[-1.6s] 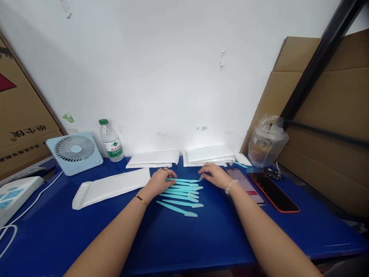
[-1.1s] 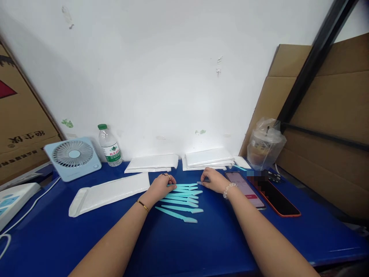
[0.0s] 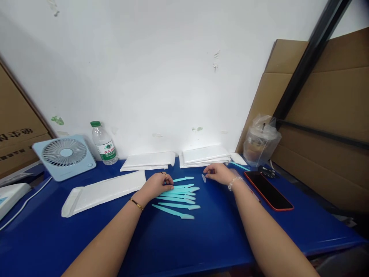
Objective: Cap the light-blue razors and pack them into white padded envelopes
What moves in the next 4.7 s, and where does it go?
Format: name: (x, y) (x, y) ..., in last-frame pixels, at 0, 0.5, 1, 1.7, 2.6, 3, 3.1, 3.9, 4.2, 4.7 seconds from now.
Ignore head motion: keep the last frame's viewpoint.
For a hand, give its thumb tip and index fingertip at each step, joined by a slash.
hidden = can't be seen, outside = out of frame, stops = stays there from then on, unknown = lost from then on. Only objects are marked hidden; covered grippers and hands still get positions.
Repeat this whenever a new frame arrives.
white padded envelope: (104, 192) (104, 192) (104, 192) (104, 192) (104, 192) (103, 195) (103, 196) (123, 214) (145, 205) (165, 200)
bunch of light-blue razors: (178, 199) (178, 199) (178, 199) (180, 194) (184, 189) (200, 164) (200, 164) (183, 184) (185, 182) (182, 176)
clear plastic razor cap: (204, 178) (200, 179) (195, 182) hidden hidden hidden hidden hidden hidden hidden
left hand: (174, 187)/(172, 186) (173, 185)/(172, 187) (176, 183)/(175, 187) (171, 214)/(176, 180) (177, 185)/(183, 179) (151, 186)/(143, 169) (147, 187)/(144, 173) (138, 226)/(122, 193) (144, 217)/(147, 195) (166, 210)/(162, 182)
right hand: (208, 176)/(204, 174) (204, 183)/(201, 180) (200, 182)/(197, 183) (191, 205)/(185, 174) (184, 190)/(184, 187) (195, 166)/(195, 169) (194, 168)/(194, 170) (189, 187)/(184, 187) (193, 181)/(188, 179) (189, 163)/(189, 166)

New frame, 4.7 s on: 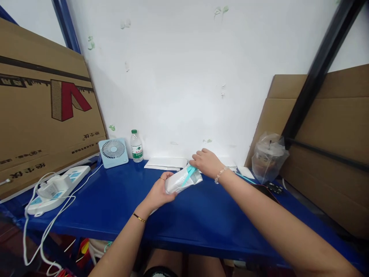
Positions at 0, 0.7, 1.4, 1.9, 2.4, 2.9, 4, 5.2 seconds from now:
white padded envelope: (176, 184) (170, 185) (174, 185) (173, 187) (168, 188) (182, 178) (214, 160) (214, 160)
white padded envelope: (166, 162) (166, 162) (166, 162) (166, 162) (166, 162) (166, 162) (172, 158) (178, 158)
bunch of light-blue razors: (189, 172) (190, 163) (185, 167) (180, 165) hidden hidden hidden hidden
left hand: (175, 194)/(175, 175) (173, 195)/(173, 171) (179, 190)/(176, 169) (178, 185)/(175, 167) (173, 187)/(176, 172) (171, 175)/(168, 164) (161, 178)/(163, 179) (188, 156)/(180, 149)
right hand: (195, 163)/(195, 166) (196, 148)/(199, 154) (182, 153)/(187, 157) (175, 152)/(180, 156) (180, 166)/(178, 164) (193, 150)/(196, 154) (181, 155)/(179, 154) (193, 172)/(192, 180)

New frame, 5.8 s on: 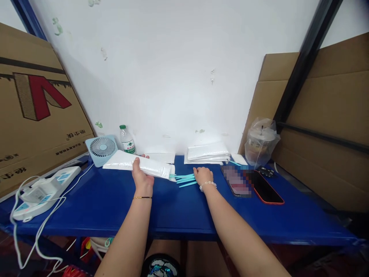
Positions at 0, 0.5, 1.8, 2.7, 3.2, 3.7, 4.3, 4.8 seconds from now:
white padded envelope: (140, 165) (151, 165) (129, 180) stops
bunch of light-blue razors: (186, 179) (195, 178) (194, 178) (187, 183) stops
left hand: (138, 158)/(138, 157) (151, 159)/(151, 156) (187, 181)/(182, 169) (184, 175)/(182, 174) (182, 172)/(179, 171) (184, 176)/(183, 178) (188, 180)/(184, 180) (182, 174)/(180, 175)
right hand: (195, 167)/(197, 174) (175, 181)/(178, 179) (214, 177)/(208, 170) (195, 172)/(194, 169) (198, 172)/(199, 172) (192, 177)/(193, 177) (198, 181)/(199, 178) (203, 175)/(205, 174)

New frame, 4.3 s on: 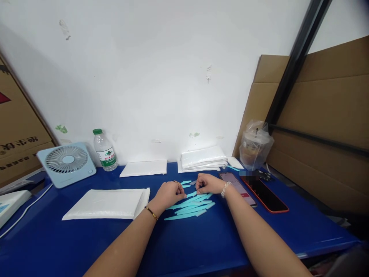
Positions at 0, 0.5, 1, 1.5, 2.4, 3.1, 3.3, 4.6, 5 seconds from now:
left hand: (186, 196)/(182, 196) (179, 189)/(177, 190) (184, 194)/(181, 197) (180, 189)/(178, 191) (187, 192)/(182, 189) (186, 191)/(182, 177) (186, 197)/(184, 184) (188, 193)/(188, 189) (192, 209)/(190, 201)
right hand: (198, 195)/(198, 191) (204, 187)/(205, 185) (201, 191)/(202, 191) (201, 188)/(202, 185) (199, 196)/(200, 193) (206, 203)/(206, 198) (205, 204)/(205, 202) (207, 207)/(207, 204) (207, 204)/(205, 202)

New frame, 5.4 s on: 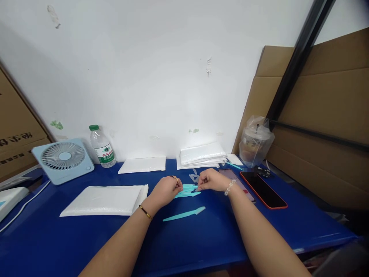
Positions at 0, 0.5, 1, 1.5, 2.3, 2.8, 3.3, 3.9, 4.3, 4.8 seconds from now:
bunch of light-blue razors: (186, 192) (186, 192) (186, 192) (186, 192) (186, 192) (187, 194) (179, 206) stops
light-blue razor: (184, 215) (183, 211) (181, 179) (179, 174) (177, 178) (180, 181) stops
left hand: (180, 188)/(180, 192) (186, 189)/(185, 175) (181, 180)/(181, 186) (177, 176)/(179, 177) (173, 180)/(178, 177) (189, 194)/(192, 185) (184, 193)/(184, 196) (178, 178)/(178, 180) (178, 181)/(178, 180) (177, 181)/(179, 179)
right hand: (198, 190)/(200, 189) (198, 216)/(198, 209) (198, 174)/(197, 173) (196, 166)/(195, 171) (199, 177)/(196, 178) (200, 181)/(197, 179) (200, 180)/(198, 180) (196, 170)/(196, 170) stops

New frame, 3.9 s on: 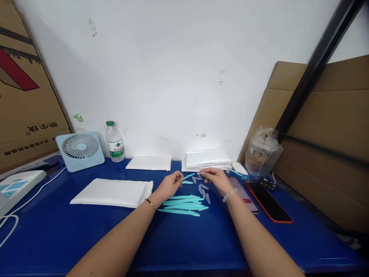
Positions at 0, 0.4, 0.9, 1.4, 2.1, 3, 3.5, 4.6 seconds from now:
light-blue razor: (186, 177) (185, 180) (185, 179) (182, 183) (186, 186) hidden hidden hidden
left hand: (184, 179)/(183, 181) (182, 181)/(183, 180) (182, 182)/(183, 180) (180, 182)/(182, 179) (187, 196)/(184, 196) (185, 183)/(182, 184) (186, 195)/(184, 189) (183, 180)/(181, 181)
right hand: (201, 173)/(201, 173) (201, 174)/(200, 173) (200, 173)/(200, 176) (204, 184)/(206, 184) (202, 180)/(203, 179) (200, 179)/(200, 180) (201, 189)/(200, 190) (202, 168)/(204, 174)

